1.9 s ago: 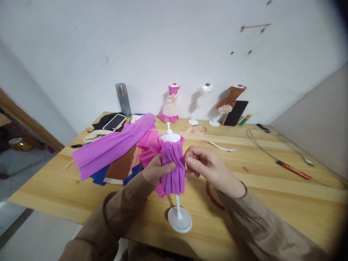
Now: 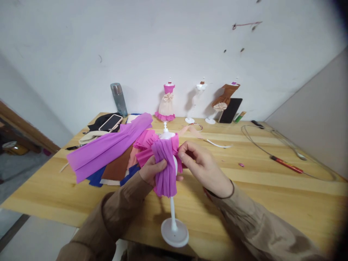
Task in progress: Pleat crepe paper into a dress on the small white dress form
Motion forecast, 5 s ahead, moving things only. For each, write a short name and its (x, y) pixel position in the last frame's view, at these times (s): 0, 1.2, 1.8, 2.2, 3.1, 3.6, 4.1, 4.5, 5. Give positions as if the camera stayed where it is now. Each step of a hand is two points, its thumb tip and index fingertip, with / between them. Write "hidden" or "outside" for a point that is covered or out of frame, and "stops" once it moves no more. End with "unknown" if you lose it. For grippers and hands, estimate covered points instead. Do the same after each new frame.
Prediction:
pleated pink crepe paper piece: (176, 148) (177, 143) (178, 146) (181, 148) (185, 148) (182, 159) (181, 156) (175, 155) (182, 157)
left hand: (167, 162)/(175, 158) (173, 160)/(175, 156) (177, 163)/(179, 160) (174, 164)/(178, 162) (174, 164)/(175, 163) (176, 164)/(176, 164) stops
right hand: (178, 153)/(182, 160) (173, 156)/(176, 160) (171, 154)/(181, 160) (175, 150)/(179, 157) (176, 150)/(179, 154) (179, 155)/(185, 170) (175, 156)/(185, 166) (172, 161)/(181, 167) (175, 158)/(185, 169)

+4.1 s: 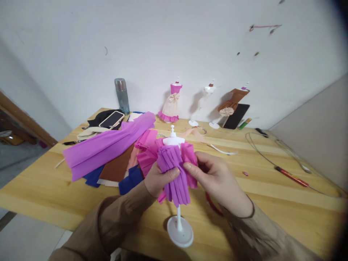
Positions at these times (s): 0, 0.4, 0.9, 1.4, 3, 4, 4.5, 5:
small white dress form: (177, 188) (177, 188) (177, 188) (178, 191) (181, 186) (186, 190) (181, 188) (176, 181)
pleated purple crepe paper piece: (174, 174) (173, 173) (175, 174) (176, 178) (178, 164) (180, 163) (177, 166) (176, 164)
pleated pink crepe paper piece: (189, 162) (182, 161) (191, 164) (190, 161) (161, 155) (162, 155) (157, 154) (157, 151)
left hand: (183, 169)/(180, 164) (183, 170)/(183, 166) (185, 170)/(182, 168) (185, 175)/(183, 175) (161, 149)/(172, 154) (164, 159)/(159, 166) (160, 148)/(159, 155) (165, 153)/(165, 162)
right hand: (184, 162)/(192, 173) (180, 167)/(188, 174) (185, 165)/(193, 177) (181, 165)/(192, 170) (179, 153)/(186, 157) (179, 152)/(177, 157) (178, 153)/(181, 158) (177, 155)/(183, 157)

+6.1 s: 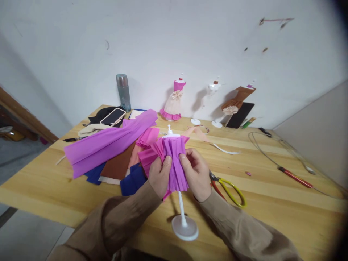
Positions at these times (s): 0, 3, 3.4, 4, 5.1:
small white dress form: (178, 184) (200, 156) (197, 187) (197, 200) (200, 203)
pleated purple crepe paper piece: (176, 163) (205, 150) (191, 164) (188, 173) (191, 176)
pleated pink crepe paper piece: (159, 151) (184, 142) (178, 152) (170, 163) (172, 166)
left hand: (171, 154)/(173, 156) (202, 151)/(201, 151) unknown
right hand: (180, 154)/(180, 159) (217, 149)/(215, 147) (193, 163)/(194, 163) (190, 173)/(189, 159) (198, 172)/(196, 160)

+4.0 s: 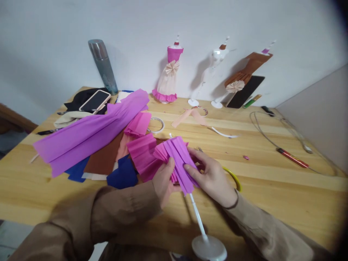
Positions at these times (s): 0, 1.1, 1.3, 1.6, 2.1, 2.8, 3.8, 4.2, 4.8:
small white dress form: (190, 193) (193, 196) (193, 196) (192, 193) (190, 192) (192, 192) (197, 168) (199, 165) (198, 163)
pleated purple crepe paper piece: (181, 164) (185, 167) (188, 168) (191, 164) (184, 164) (183, 166) (203, 150) (213, 152) (211, 148)
pleated pink crepe paper piece: (162, 154) (164, 157) (164, 156) (163, 155) (160, 155) (161, 156) (174, 149) (175, 149) (178, 149)
left hand: (174, 156)/(182, 154) (172, 155)/(183, 155) (174, 155)/(184, 156) (186, 159)/(188, 161) (185, 160)/(181, 161) (182, 161)/(183, 158) (194, 165)/(197, 171) (192, 163)/(198, 162) (190, 162)/(195, 162)
right hand: (183, 164)/(183, 148) (192, 164)/(190, 150) (197, 159)/(193, 153) (201, 152)/(202, 156) (194, 160)/(193, 157) (189, 164)/(189, 167) (217, 158)/(204, 156) (225, 164)/(208, 157) (217, 155)/(199, 146)

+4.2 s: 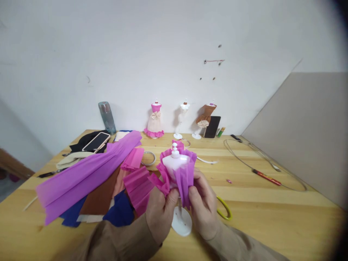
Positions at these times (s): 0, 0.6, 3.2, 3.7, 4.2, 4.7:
small white dress form: (178, 187) (179, 187) (179, 199) stops
pleated purple crepe paper piece: (185, 176) (186, 174) (178, 177) stops
pleated pink crepe paper piece: (162, 177) (165, 178) (159, 169) (157, 168) (158, 169) (158, 172)
left hand: (175, 187)/(181, 186) (175, 187)/(180, 187) (175, 177)/(179, 178) (175, 177)/(177, 181) stops
right hand: (190, 183)/(181, 179) (188, 178)/(177, 172) (178, 174)/(181, 179) (180, 173)/(182, 182) (179, 176)/(180, 182) (181, 177)/(180, 184)

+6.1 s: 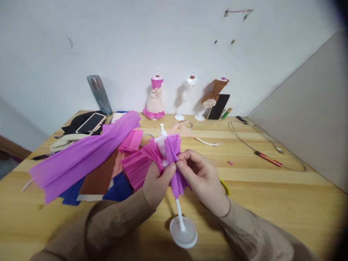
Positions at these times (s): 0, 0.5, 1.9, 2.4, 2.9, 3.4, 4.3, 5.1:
pleated pink crepe paper piece: (154, 154) (152, 154) (150, 155) (147, 153) (148, 155) (147, 155) (148, 155) (150, 155)
left hand: (175, 162)/(178, 158) (177, 164)/(182, 160) (171, 164)/(174, 154) (169, 162)/(170, 158) (168, 162)/(171, 157) (170, 162)/(169, 163) (169, 162)/(170, 154) (171, 163)/(173, 157)
right hand: (177, 161)/(177, 164) (177, 160)/(178, 163) (181, 157)/(182, 158) (182, 157)/(183, 156) (185, 149)/(188, 143) (185, 149)/(187, 153) (181, 150)/(184, 156) (180, 158)/(179, 164)

